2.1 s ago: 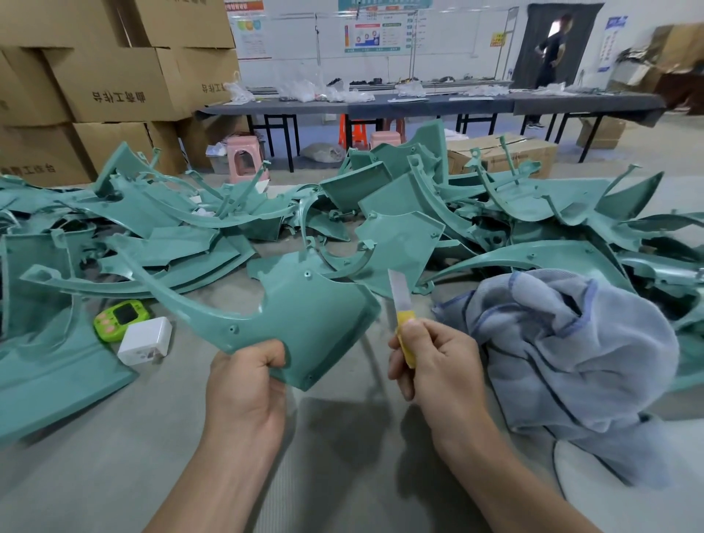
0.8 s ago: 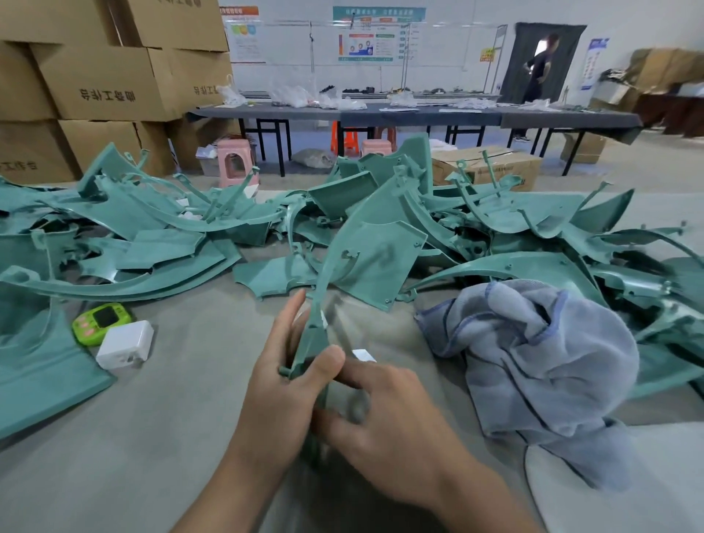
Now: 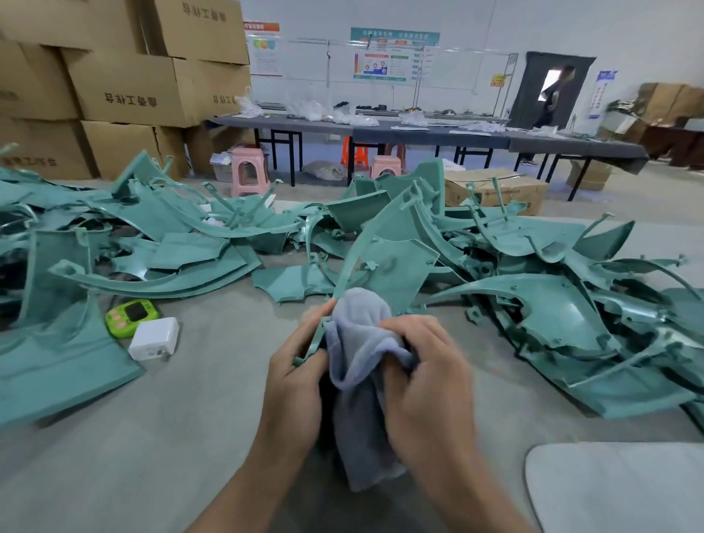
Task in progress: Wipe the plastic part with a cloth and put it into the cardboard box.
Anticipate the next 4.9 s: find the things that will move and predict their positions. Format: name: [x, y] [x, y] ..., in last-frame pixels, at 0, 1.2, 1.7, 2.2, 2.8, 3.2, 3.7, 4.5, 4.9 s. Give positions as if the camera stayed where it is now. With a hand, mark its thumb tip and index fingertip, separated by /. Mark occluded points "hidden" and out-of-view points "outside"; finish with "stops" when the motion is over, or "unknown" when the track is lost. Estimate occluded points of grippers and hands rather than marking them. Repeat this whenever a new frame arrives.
green curved plastic part: [323, 327] [310, 392] [322, 356] [326, 407] [342, 420] [341, 424] [315, 336] [315, 363] [328, 388]
grey-blue cloth: [361, 374] [392, 359] [361, 376] [434, 345] [408, 341] [393, 361] [396, 367] [399, 375] [381, 409]
left hand: [342, 342]/[341, 305] [298, 323]/[340, 318] [313, 324]/[338, 319] [326, 392]/[349, 345] [340, 397]/[360, 372] [342, 394]/[356, 373] [321, 352]/[349, 322] [275, 310]/[307, 303] [338, 335]/[339, 314]
right hand: [380, 347]/[368, 332] [351, 364]/[350, 364] [365, 410]/[355, 366] [478, 319]/[456, 264] [419, 322]/[413, 330] [398, 364]/[390, 375] [323, 422]/[315, 413] [420, 358]/[394, 342] [379, 362]/[371, 361]

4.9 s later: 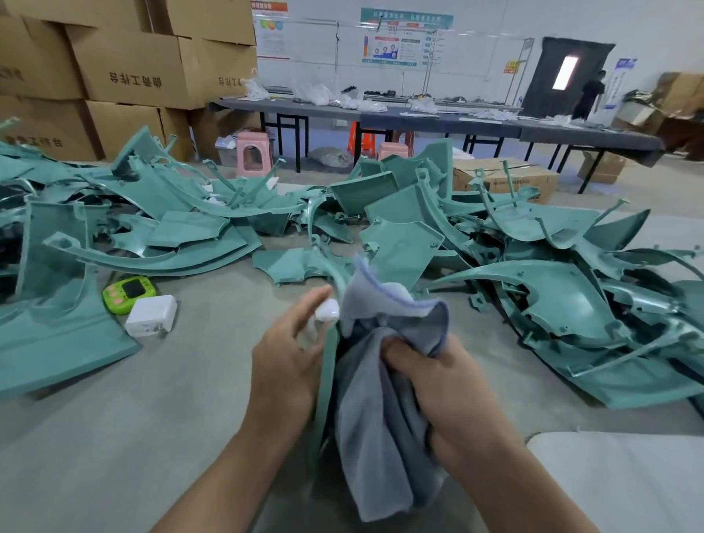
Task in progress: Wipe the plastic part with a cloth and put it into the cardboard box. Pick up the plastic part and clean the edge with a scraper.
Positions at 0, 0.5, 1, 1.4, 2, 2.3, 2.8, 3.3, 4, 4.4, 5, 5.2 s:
green curved plastic part: [327, 368] [306, 342] [286, 332] [322, 333] [348, 308] [442, 273] [694, 470] hidden hidden hidden hidden hidden
green curved plastic part: [400, 249] [400, 249] [400, 249] [400, 249] [400, 249] [400, 249] [400, 249] [400, 249] [400, 249] [400, 249] [400, 249] [386, 239]
grey-blue cloth: [380, 390] [366, 377] [386, 361] [412, 397] stops
left hand: [338, 315]/[339, 294] [323, 313]/[344, 302] [235, 287]/[271, 279] [287, 295]/[316, 297] [328, 315]/[343, 298] [432, 415]/[464, 313] [593, 396]/[640, 408] unknown
right hand: [379, 343]/[371, 342] [338, 355]/[330, 359] [436, 325]/[403, 311] [382, 328]/[382, 316] [405, 323]/[422, 306] [388, 338]/[405, 304] outside unknown

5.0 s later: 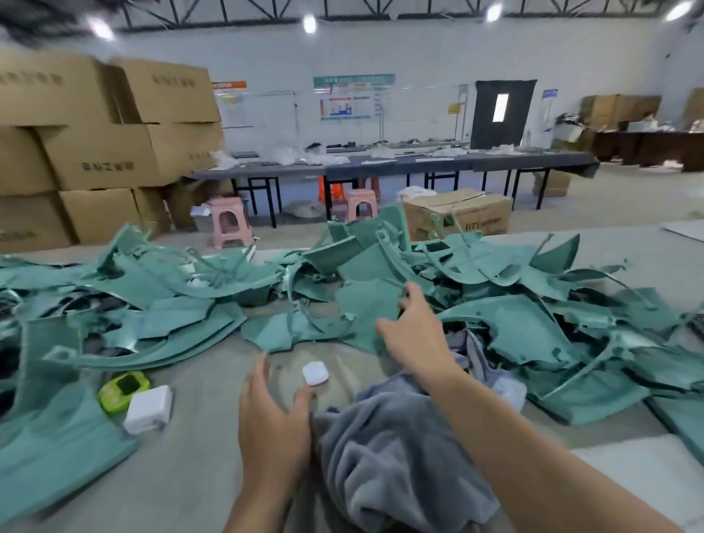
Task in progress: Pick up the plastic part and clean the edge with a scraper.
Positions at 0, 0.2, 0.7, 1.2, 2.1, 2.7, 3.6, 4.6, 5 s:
green curved plastic part: [366, 309] [360, 304] [349, 275] [258, 350] [310, 402] [334, 405] [332, 403] [291, 432] [287, 436]
yellow-handled scraper blade: hidden hidden hidden hidden [416, 417] [404, 400] [406, 381] [426, 371] [426, 379]
grey-blue cloth: [401, 451] [401, 451] [401, 451] [416, 443] [550, 401] stops
left hand: [303, 386]/[264, 355] [299, 386]/[264, 351] [304, 376]/[284, 344] [243, 373]/[254, 386] [266, 446]/[298, 412] [317, 439]/[328, 398] [308, 431]/[322, 410] [277, 423]/[282, 418] [274, 417]/[279, 416]
right hand: [384, 319]/[405, 279] [375, 305]/[402, 274] [391, 282]/[392, 287] [338, 461]/[336, 401] [428, 406]/[426, 413] [407, 410]/[412, 416] [412, 389]/[411, 397] [428, 370]/[431, 389] [429, 382]/[432, 403]

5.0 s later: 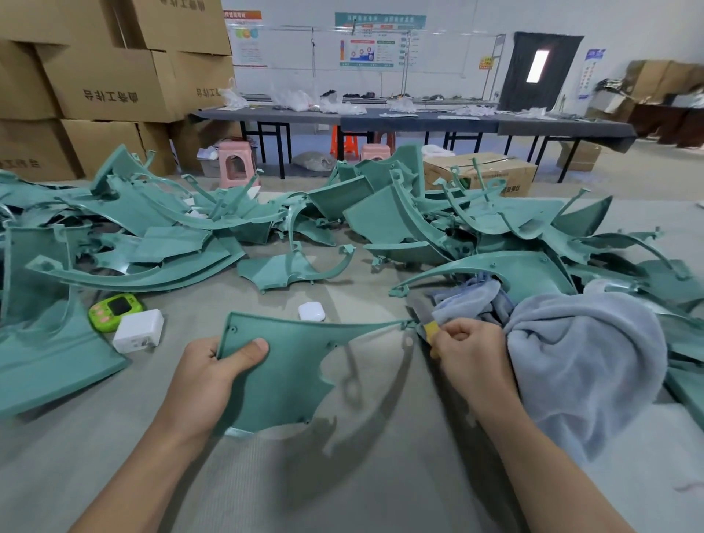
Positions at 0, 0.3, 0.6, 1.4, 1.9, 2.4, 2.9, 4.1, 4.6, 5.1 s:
green curved plastic part: [280, 368] [277, 368] [278, 367] [281, 350] [304, 354] [282, 352] [291, 360] [283, 345] [286, 339] [284, 347]
yellow-handled scraper blade: [430, 326] [407, 334] [409, 329] [365, 333] [386, 324] [371, 339] [363, 380] [357, 358] [351, 355] [341, 360]
left hand: [267, 345]/[273, 347] [266, 342]/[271, 347] [259, 334]/[269, 343] [271, 343]/[288, 365] [286, 355]/[295, 377] [249, 322]/[264, 335] [261, 334]/[265, 328] [248, 333]/[264, 345] [267, 347]/[281, 363] [267, 346]/[281, 363]
right hand: [433, 330]/[434, 350] [413, 344]/[409, 355] [411, 335]/[413, 347] [372, 342]/[379, 353] [388, 332]/[397, 343] [377, 349]/[379, 362] [364, 382]/[356, 395] [365, 363]/[367, 378] [357, 360]/[357, 375] [351, 364]/[352, 381]

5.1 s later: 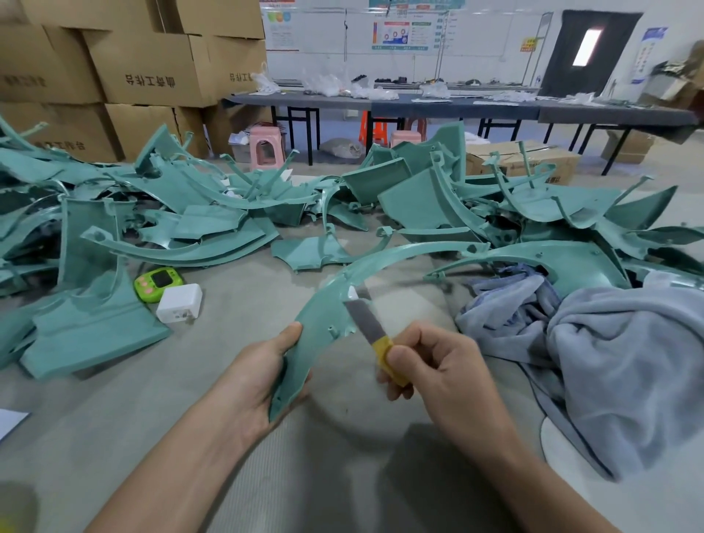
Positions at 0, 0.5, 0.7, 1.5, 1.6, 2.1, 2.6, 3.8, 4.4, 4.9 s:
green curved plastic part: [319, 327] [315, 340] [318, 325] [328, 324] [346, 330] [360, 339] [340, 321] [327, 302] [322, 300] [322, 309]
yellow-handled scraper blade: [380, 343] [369, 356] [352, 374] [386, 336] [402, 322] [425, 324] [409, 325] [399, 328] [401, 334] [360, 372]
left hand: [303, 326]/[316, 343] [292, 326]/[306, 334] [290, 328]/[306, 335] [295, 311]/[310, 300] [315, 326]/[321, 307] [355, 344]/[345, 312] [309, 328]/[321, 318] [337, 337]/[334, 303] [328, 331]/[323, 296] [298, 314]/[309, 304]
right hand: [389, 348]/[390, 365] [380, 362]/[382, 379] [367, 377]/[371, 389] [386, 350]/[387, 356] [405, 335]/[400, 340] [415, 330]/[427, 337] [412, 338]/[411, 348] [399, 334]/[395, 352] [400, 345]/[397, 361] [374, 380]/[384, 386]

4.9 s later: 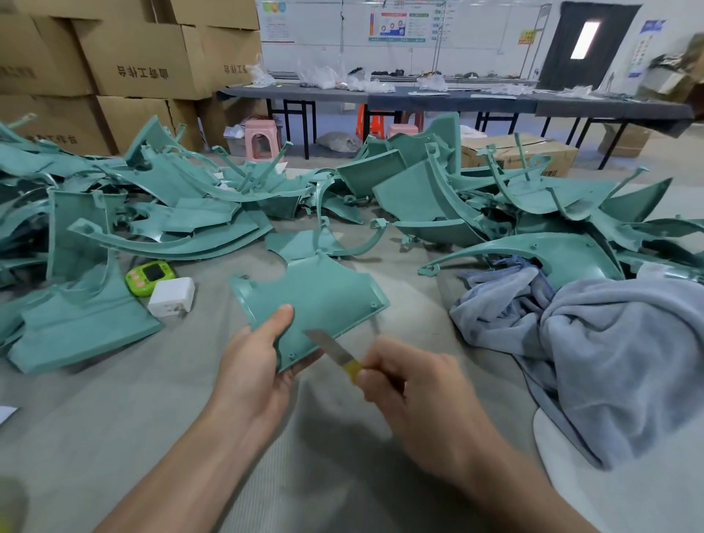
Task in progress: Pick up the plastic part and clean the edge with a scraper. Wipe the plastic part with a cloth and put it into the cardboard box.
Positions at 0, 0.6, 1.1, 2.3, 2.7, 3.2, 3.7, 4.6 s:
green curved plastic part: [313, 302] [314, 306] [350, 325] [326, 304] [330, 330] [349, 324] [318, 307] [310, 288]
yellow-handled scraper blade: [350, 365] [437, 317] [413, 319] [352, 374] [432, 340] [432, 340] [432, 340] hidden
grey-blue cloth: [597, 346] [597, 346] [597, 346] [597, 346] [597, 346] [597, 346] [617, 333] [460, 335]
left hand: [289, 307]/[300, 297] [290, 312]/[298, 299] [318, 327]/[335, 320] [290, 306]/[302, 299] [303, 306]/[314, 312] [365, 369]/[380, 332] [315, 352]/[335, 283] [322, 377]/[347, 317]
right hand: [365, 373]/[375, 379] [436, 320]/[448, 344] [408, 328]/[406, 334] [356, 385]/[372, 390] [435, 306]/[454, 291] [394, 325]/[387, 317] [514, 332]/[503, 330] [314, 351]/[308, 344]

